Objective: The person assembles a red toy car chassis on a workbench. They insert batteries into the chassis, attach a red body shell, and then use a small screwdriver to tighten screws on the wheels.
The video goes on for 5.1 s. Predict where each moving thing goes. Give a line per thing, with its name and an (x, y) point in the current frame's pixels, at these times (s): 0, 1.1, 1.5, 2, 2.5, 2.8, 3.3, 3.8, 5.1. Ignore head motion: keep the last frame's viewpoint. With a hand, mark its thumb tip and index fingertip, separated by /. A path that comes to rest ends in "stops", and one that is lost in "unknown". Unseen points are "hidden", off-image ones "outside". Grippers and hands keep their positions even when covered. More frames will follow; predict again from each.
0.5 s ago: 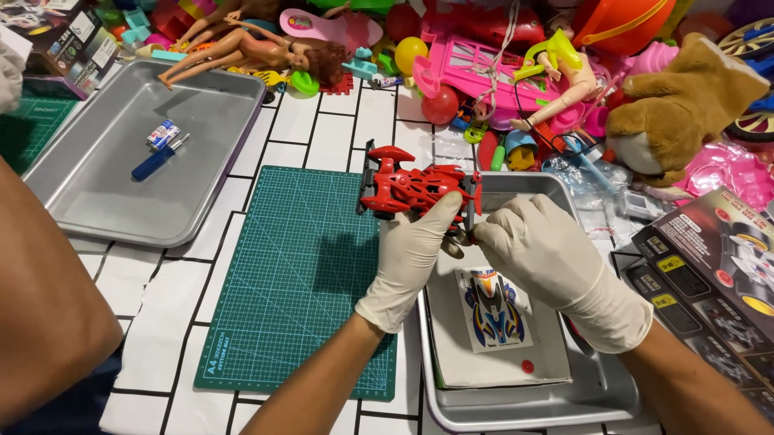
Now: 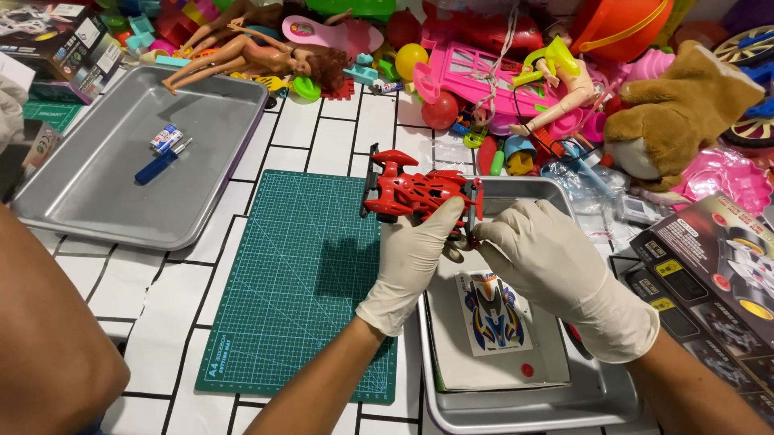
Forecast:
red toy car: (418, 196) (419, 193) (419, 192) (418, 194) (440, 201) (459, 215) (470, 231) (474, 235) (473, 238)
small red round roller: (526, 370) (526, 370) (526, 370) hidden hidden hidden (503, 168) (513, 176) hidden
left hand: (460, 200)/(442, 190) (463, 200)/(432, 182) (470, 195)/(441, 186) (449, 192)/(444, 194) (464, 205)/(455, 196) (478, 221)/(477, 212) (485, 241)/(477, 234) (495, 247)/(486, 243) (491, 241)/(490, 232)
right hand: (488, 241)/(484, 233) (482, 239)/(484, 238) (485, 243)/(484, 236) (519, 379)/(532, 359) (517, 369)/(532, 347) (519, 307)/(535, 314) (508, 180)/(499, 166) (512, 176)/(514, 167) (510, 179)/(505, 167)

